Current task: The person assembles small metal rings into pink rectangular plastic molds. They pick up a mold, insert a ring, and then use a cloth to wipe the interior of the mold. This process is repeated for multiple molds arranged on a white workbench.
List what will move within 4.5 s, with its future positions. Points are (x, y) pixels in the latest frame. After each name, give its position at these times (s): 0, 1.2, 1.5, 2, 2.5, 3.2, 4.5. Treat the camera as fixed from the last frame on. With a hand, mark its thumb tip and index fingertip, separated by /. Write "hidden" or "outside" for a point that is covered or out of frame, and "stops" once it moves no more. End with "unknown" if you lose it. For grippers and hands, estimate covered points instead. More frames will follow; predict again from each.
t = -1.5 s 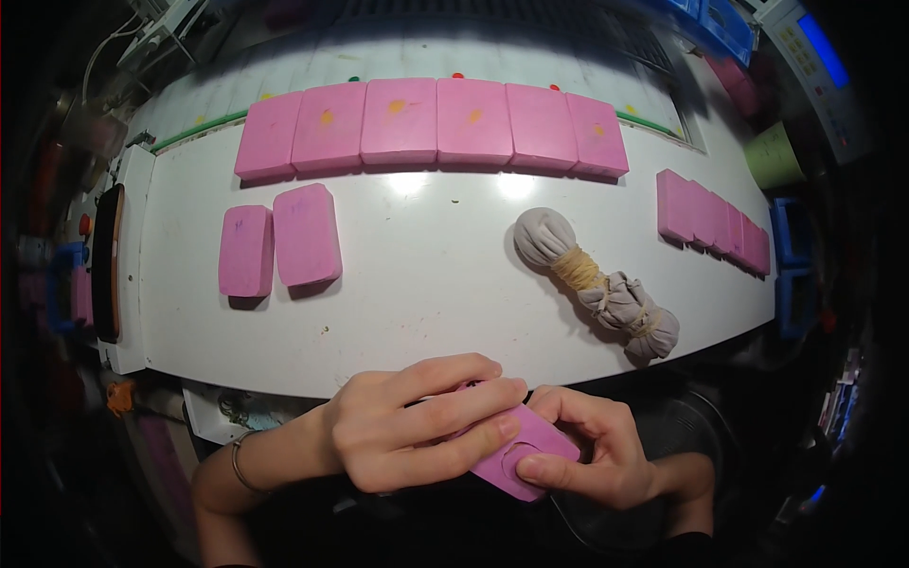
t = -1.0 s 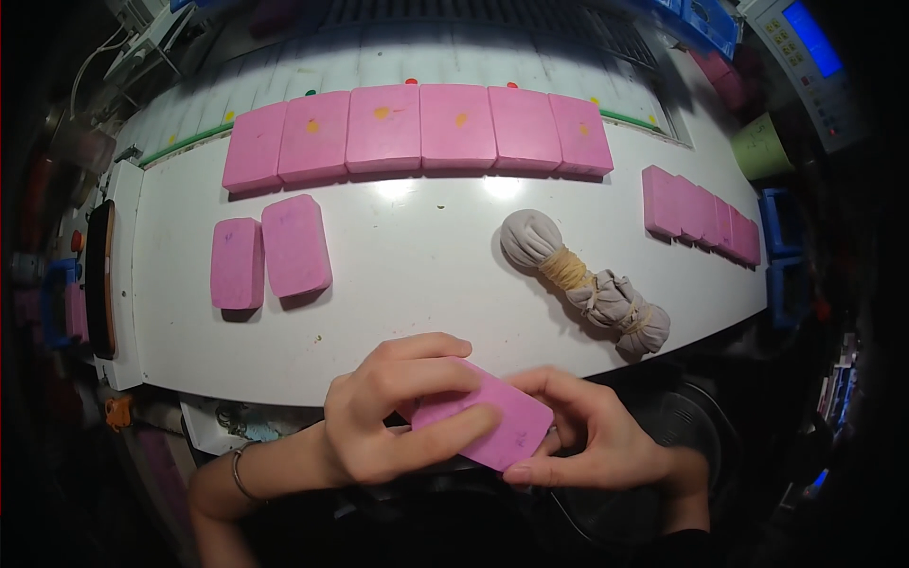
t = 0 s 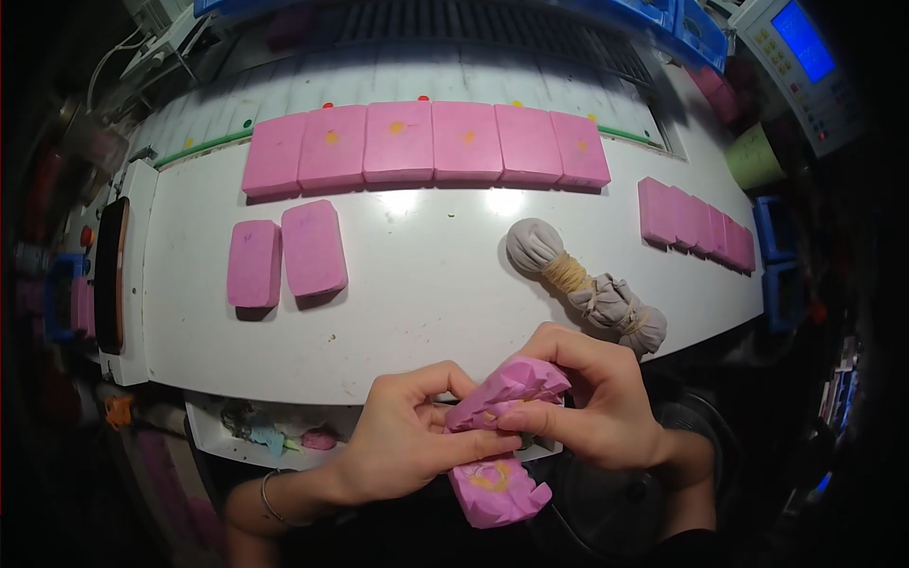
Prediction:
pink rubber mold: (503, 440) (490, 431) (490, 433) (499, 425) (494, 423) (501, 418) (503, 432)
left hand: (507, 442)/(499, 412) (491, 440)/(481, 415) (491, 440)/(484, 417) (498, 427)/(491, 398) (488, 423)/(483, 386) (499, 423)/(494, 379) (503, 433)/(495, 402)
right hand: (505, 420)/(503, 384) (505, 398)/(483, 372) (512, 393)/(483, 368) (505, 394)/(500, 363) (504, 416)/(496, 375) (507, 403)/(501, 361) (508, 408)/(511, 380)

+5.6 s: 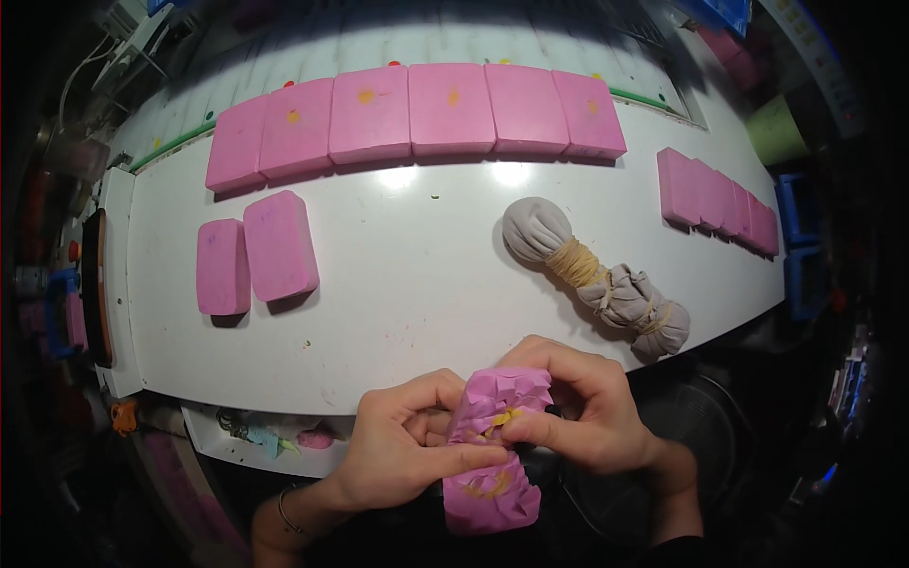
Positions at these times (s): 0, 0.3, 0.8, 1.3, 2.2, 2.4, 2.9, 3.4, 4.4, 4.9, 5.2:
pink rubber mold: (494, 449) (493, 453) (499, 448) (484, 442) (432, 418) (423, 414) (444, 441) (480, 485) (538, 316) (462, 315) (268, 377)
left hand: (494, 453)/(489, 412) (492, 453)/(491, 408) (479, 436)/(470, 392) (472, 425)/(464, 383) (437, 399)/(450, 370) (442, 425)/(447, 367) (464, 431)/(457, 376) (470, 442)/(475, 384) (407, 315)/(466, 298) (373, 331)/(424, 307) (292, 359)/(332, 326)
right hand: (503, 432)/(494, 394) (501, 429)/(495, 393) (502, 435)/(503, 397) (515, 444)/(536, 380) (486, 437)/(488, 435) (486, 411)/(487, 380) (478, 422)/(478, 380) (489, 482)/(506, 419) (823, 103)/(828, 91) (804, 107)/(811, 83) (606, 213)/(611, 159)

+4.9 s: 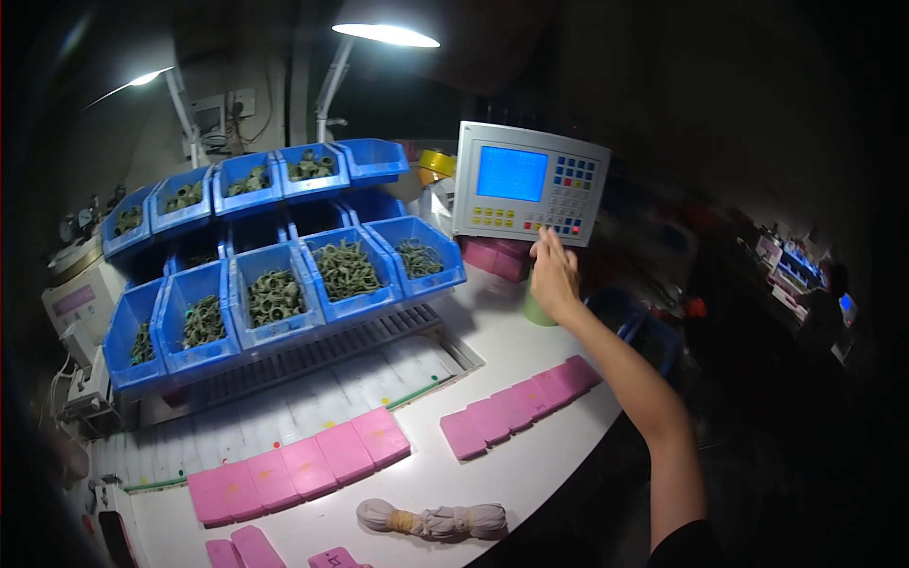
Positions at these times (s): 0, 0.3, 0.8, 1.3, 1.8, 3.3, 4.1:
pink rubber mold: (334, 559) outside (91, 475) (102, 433) (91, 453) hidden hidden
pink rubber mold: (256, 548) (256, 548) (256, 548) (259, 554) outside outside outside
left hand: outside/(347, 567) outside (111, 481)/(103, 467) (126, 441)/(113, 435) outside/(272, 543) (284, 564)/(326, 552) outside/(337, 564)
right hand: (535, 268)/(530, 241) (402, 487)/(383, 464) outside/(253, 549) outside/(236, 525) outside/(274, 560) outside/(299, 560) outside

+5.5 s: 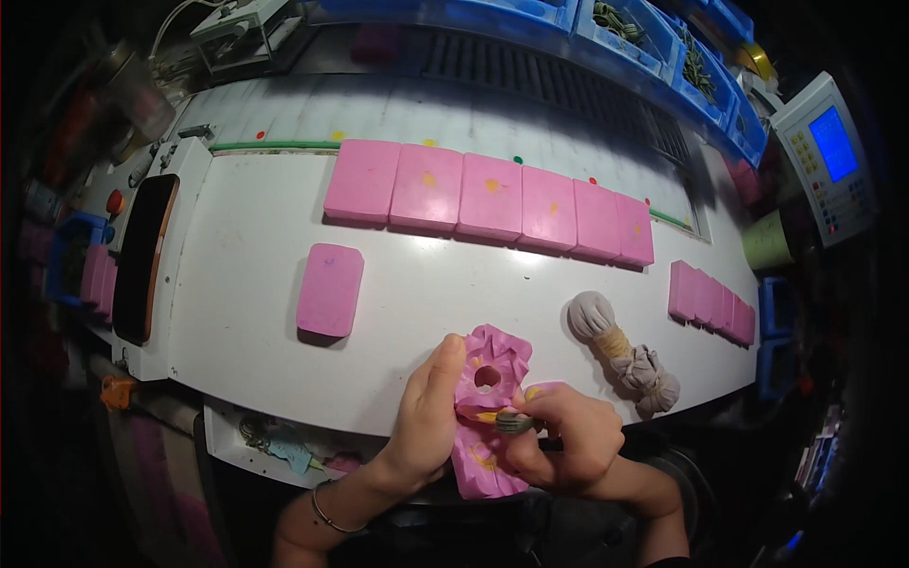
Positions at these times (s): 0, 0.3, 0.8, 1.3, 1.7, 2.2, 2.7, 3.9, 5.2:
pink rubber mold: (489, 412) (478, 454) (468, 460) (464, 457) (461, 452) (471, 458) (480, 464) (500, 447) (499, 418)
dark green ring: (514, 422) (516, 404) (482, 421) (485, 425) (483, 433) (522, 445) (542, 442) hidden hidden
left hand: (440, 334)/(497, 363) (496, 421)/(511, 394) (496, 434)/(498, 420) (499, 441)/(498, 423) (488, 437)/(495, 417) (494, 432)/(513, 416) (500, 427)/(515, 416) (561, 481)/(529, 374) (496, 403)/(487, 353)
right hand: (512, 424)/(526, 410) (523, 422)/(528, 406) (514, 435)/(528, 414) (522, 433)/(512, 446) (542, 455)/(559, 482) (525, 456)/(536, 424) (543, 451)/(553, 419) (505, 337)/(471, 357) (523, 427)/(542, 407)

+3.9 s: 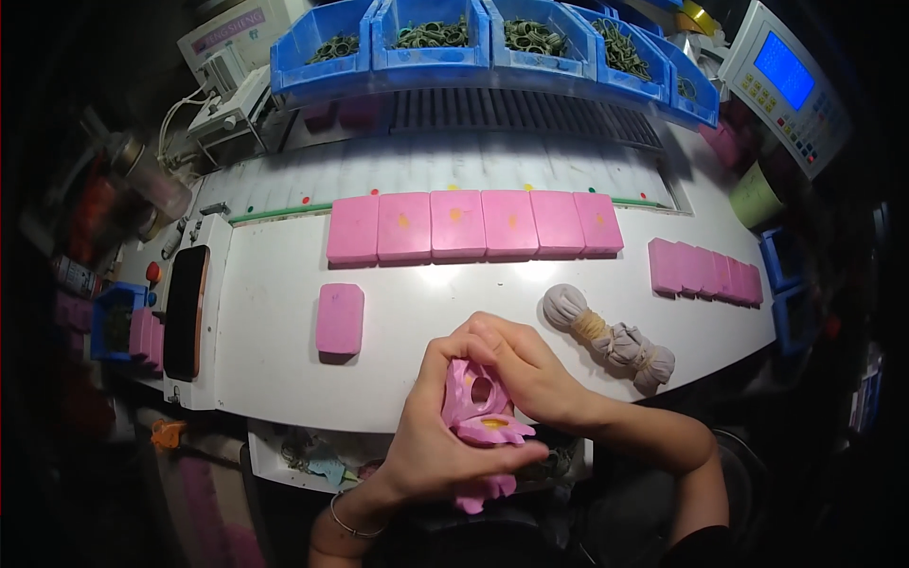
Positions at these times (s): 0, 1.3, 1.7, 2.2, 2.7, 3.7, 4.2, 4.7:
pink rubber mold: (480, 423) (479, 400) (461, 407) (452, 397) (447, 375) (451, 374) (435, 351) (446, 361)
tied grey cloth bundle: (606, 337) (606, 337) (606, 337) (606, 337) (533, 389) (533, 381) (517, 427) (559, 370)
left hand: (537, 449)/(490, 355) (472, 386)/(465, 349) (448, 418)/(426, 368) (442, 393)/(430, 353) (420, 371)/(425, 335) (427, 353)/(429, 323) (373, 309)/(413, 287) (429, 318)/(433, 293)
right hand: (473, 332)/(453, 354) (505, 408)/(510, 385) (487, 371)/(479, 353) (558, 352)/(562, 317) (521, 408)/(489, 380) (540, 408)/(504, 358) (506, 437)/(473, 423) (553, 404)/(513, 353)

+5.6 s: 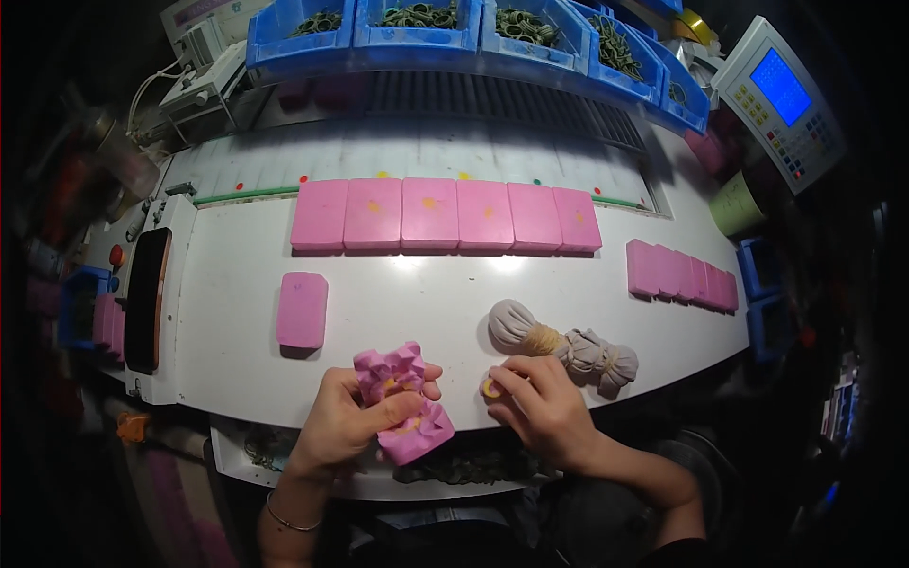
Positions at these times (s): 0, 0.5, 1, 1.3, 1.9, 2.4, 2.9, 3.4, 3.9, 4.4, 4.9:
pink rubber mold: (402, 402) (424, 404) (426, 402) (436, 402) (463, 402) (459, 399) (477, 415) (500, 433) (514, 442) (509, 434) (503, 423)
small pink and yellow mold plug: (496, 386) (492, 319) (488, 346) (452, 402) hidden hidden hidden hidden hidden hidden hidden
left hand: (421, 396)/(432, 375) (443, 408)/(431, 369) (403, 406)/(415, 347) (430, 398)/(432, 343) (452, 399)/(474, 357) (445, 416)/(470, 392) (460, 427)/(475, 384) (494, 438)/(487, 417) (494, 451)/(493, 428) (486, 443)/(485, 412) (482, 448)/(479, 398)
right hand: (500, 403)/(501, 367) (497, 317)/(520, 320) (489, 357)/(506, 354) (453, 400)/(465, 395) (467, 415)/(463, 393) (487, 425)/(479, 386) (529, 416)/(510, 371) (507, 430)/(511, 403) (517, 454)/(518, 421) (520, 441)/(517, 393) (509, 447)/(538, 400)

